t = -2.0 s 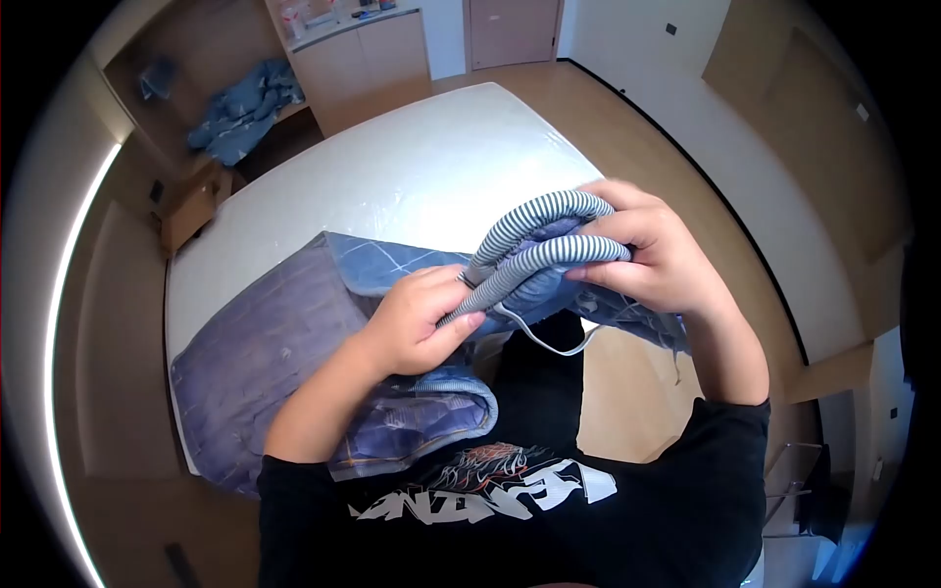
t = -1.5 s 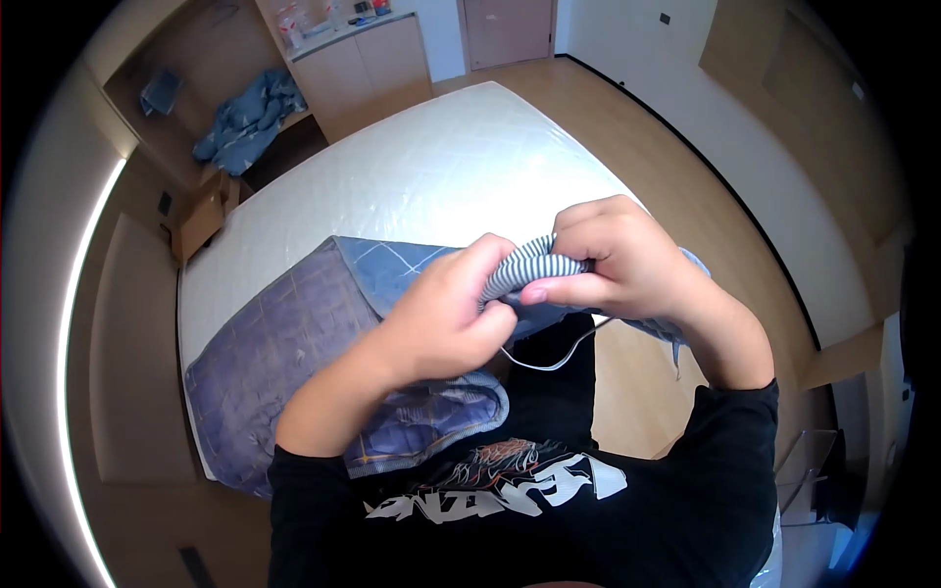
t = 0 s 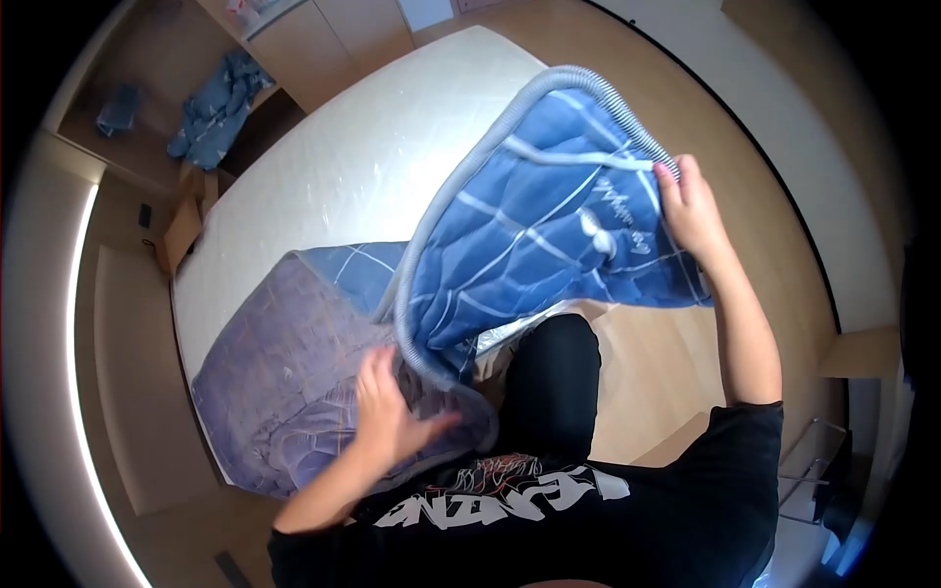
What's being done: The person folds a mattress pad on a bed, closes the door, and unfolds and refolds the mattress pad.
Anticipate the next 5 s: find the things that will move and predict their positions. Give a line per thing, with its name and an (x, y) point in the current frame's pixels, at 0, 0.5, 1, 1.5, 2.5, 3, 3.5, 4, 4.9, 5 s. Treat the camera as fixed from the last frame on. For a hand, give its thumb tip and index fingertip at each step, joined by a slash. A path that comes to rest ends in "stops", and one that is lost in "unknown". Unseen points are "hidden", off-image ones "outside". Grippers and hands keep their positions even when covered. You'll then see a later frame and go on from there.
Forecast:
blue and purple quilted mattress pad: (419, 301) (430, 314) (425, 263) (464, 248) (486, 226) (503, 221) (505, 233) (495, 235) (483, 249) (484, 253)
left hand: (450, 416)/(391, 346) (406, 479)/(413, 455) (265, 352)/(270, 340) (323, 260)/(314, 256) (330, 238)/(328, 233) (402, 205)/(402, 198) (432, 184)/(428, 190) (443, 177)/(431, 189) stops
right hand: (659, 167)/(670, 167) (663, 162)/(681, 170) (677, 118)/(692, 125) (674, 177)/(692, 179) (659, 135)/(673, 139) (657, 142)/(669, 146) (658, 144)/(669, 154) (663, 150)/(676, 154) (640, 131)/(651, 133) (644, 129)/(656, 133)

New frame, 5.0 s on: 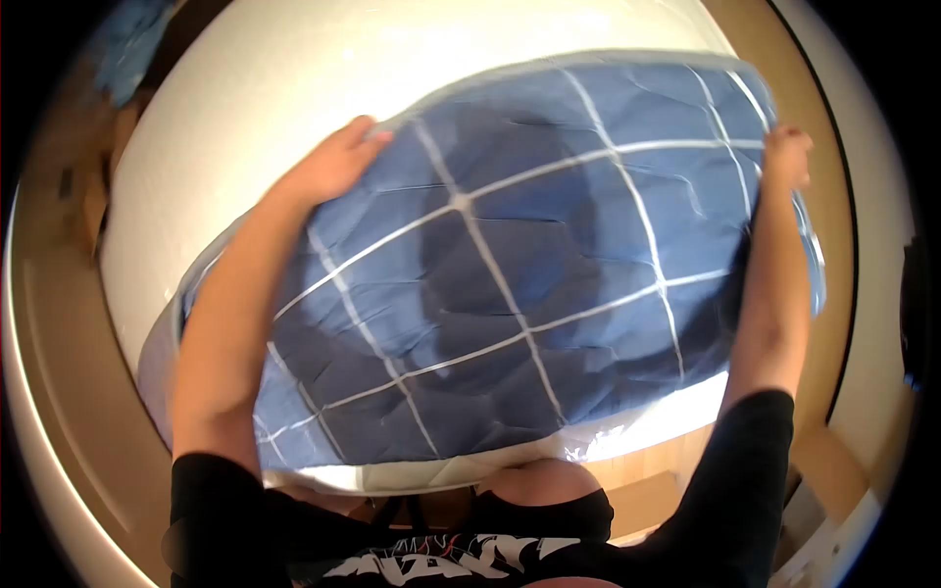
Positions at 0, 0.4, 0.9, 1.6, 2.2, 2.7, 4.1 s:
blue and purple quilted mattress pad: (470, 279) (392, 340) (240, 412) (199, 400) (273, 350) (161, 440) (169, 426)
left hand: (389, 135)/(381, 138) (338, 324)/(294, 269) (228, 466)/(196, 451) (132, 364)/(133, 362) (169, 415)/(149, 409) (163, 498)/(165, 495) (168, 460)/(175, 462)
right hand: (785, 126)/(795, 137) (603, 239)/(601, 205) (246, 256)/(220, 232) (244, 233)/(245, 221) (274, 187)/(288, 175) (247, 216)/(258, 207) (183, 276)/(188, 264)

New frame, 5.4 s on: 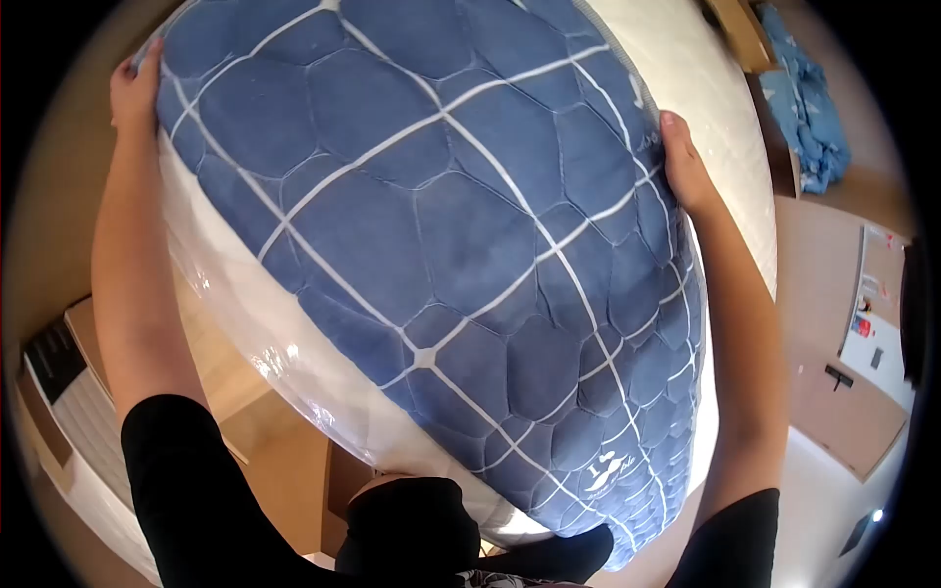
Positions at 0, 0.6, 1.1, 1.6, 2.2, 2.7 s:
blue and purple quilted mattress pad: (493, 265) (632, 332) (632, 332) (632, 332) (632, 332) (609, 455)
left hand: (158, 44)/(138, 61) (435, 261)/(455, 172) (432, 256)/(454, 168) (419, 327)/(443, 263) (271, 573)/(264, 557) (382, 429)/(309, 381)
right hand: (659, 116)/(659, 113) (638, 309)/(673, 253) (537, 491)/(565, 450) (543, 516)/(579, 500) (574, 540)/(565, 539) (570, 529)/(563, 527)

